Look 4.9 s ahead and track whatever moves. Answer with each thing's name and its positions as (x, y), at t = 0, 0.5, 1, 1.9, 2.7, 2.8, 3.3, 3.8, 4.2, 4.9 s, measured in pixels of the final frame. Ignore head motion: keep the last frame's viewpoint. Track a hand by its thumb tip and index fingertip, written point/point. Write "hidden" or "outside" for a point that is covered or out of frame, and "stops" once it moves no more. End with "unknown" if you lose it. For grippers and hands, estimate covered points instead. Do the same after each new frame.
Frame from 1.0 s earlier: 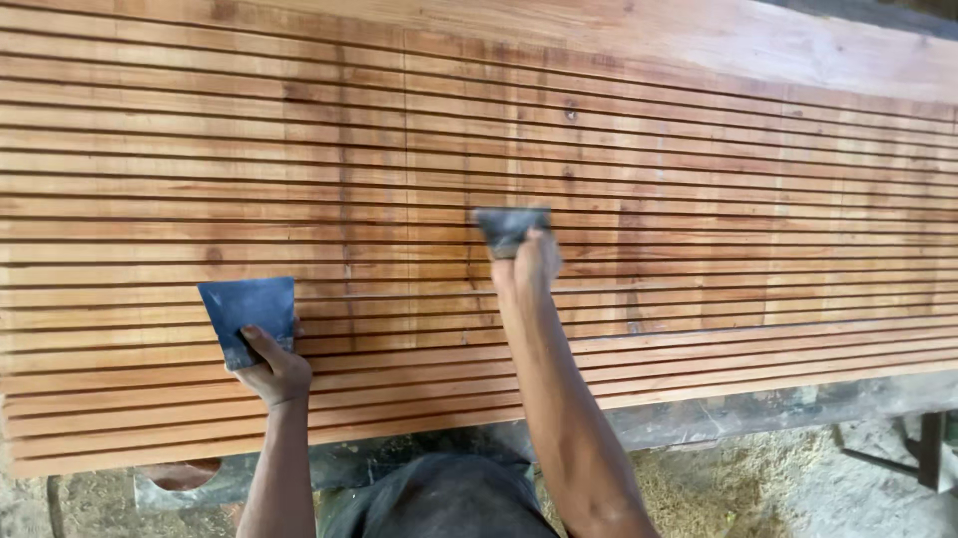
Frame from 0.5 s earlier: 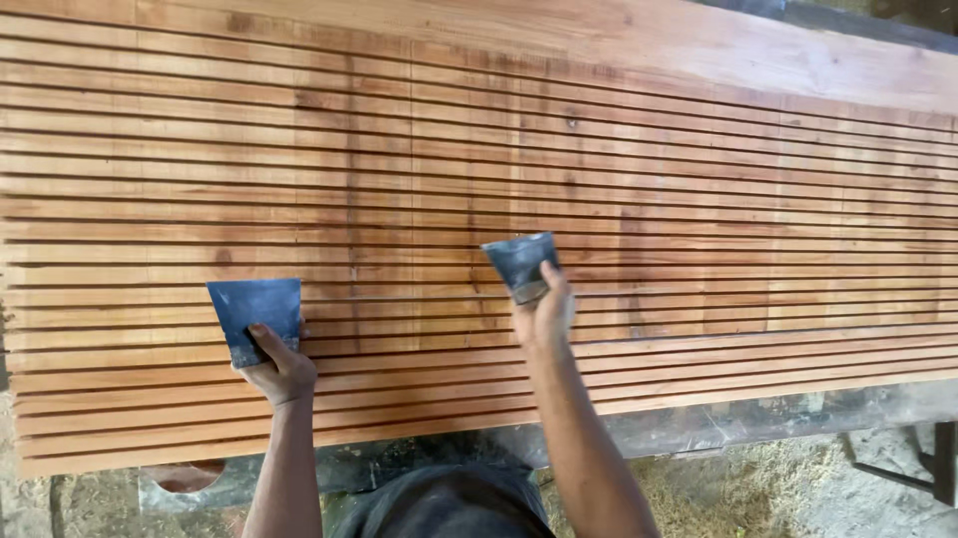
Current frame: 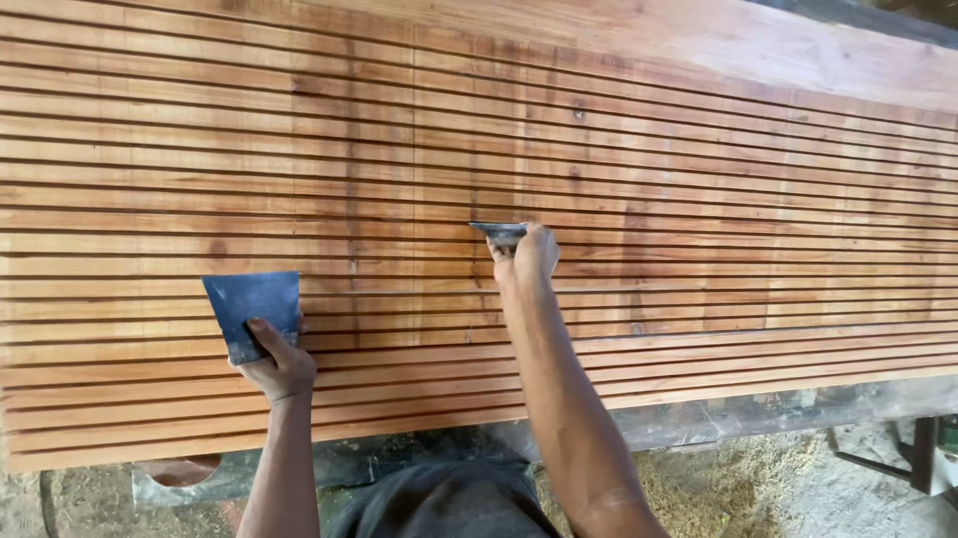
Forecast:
wide blue-gray metal scraper: (253, 311) (260, 297) (254, 302) (255, 296) (257, 303) (259, 298) (262, 306) (259, 302) (260, 303) (270, 302)
small dark metal scraper: (503, 235) (582, 199) (489, 213) (535, 226) (536, 227) (535, 224) (549, 234) (527, 251) (537, 266) (544, 228)
right hand: (533, 226)/(528, 223) (585, 213)/(579, 192) (486, 243)/(499, 215) (552, 256)/(543, 228) (554, 224)/(535, 220) (545, 224)/(531, 219) (549, 234)/(531, 226) (539, 270)/(530, 233) (549, 277)/(530, 249) (559, 232)/(537, 228)

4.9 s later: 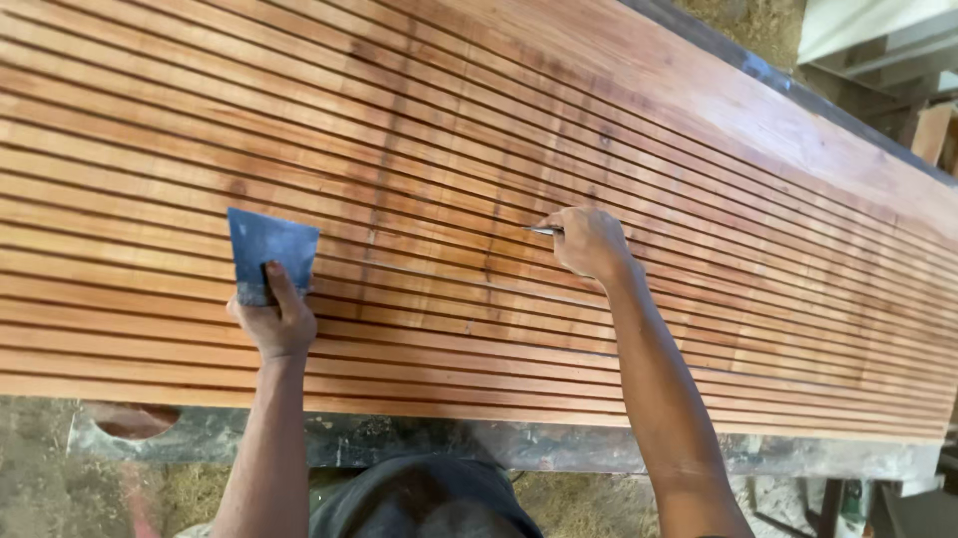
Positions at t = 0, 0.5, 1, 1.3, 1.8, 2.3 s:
wide blue-gray metal scraper: (271, 256) (336, 294) (514, 429) (554, 491) (454, 453) (242, 314)
small dark metal scraper: (548, 230) (564, 279) (606, 419) (653, 433) (572, 429) (397, 385)
left hand: (274, 263)/(289, 265) (328, 311)/(330, 287) (511, 428)/(510, 402) (556, 489)/(550, 465) (468, 463)/(467, 446) (214, 315)/(238, 286)
right hand: (562, 235)/(542, 229) (573, 293)/(554, 272) (601, 448)/(593, 431) (653, 408)/(649, 388) (541, 425)/(576, 397) (368, 372)/(402, 327)

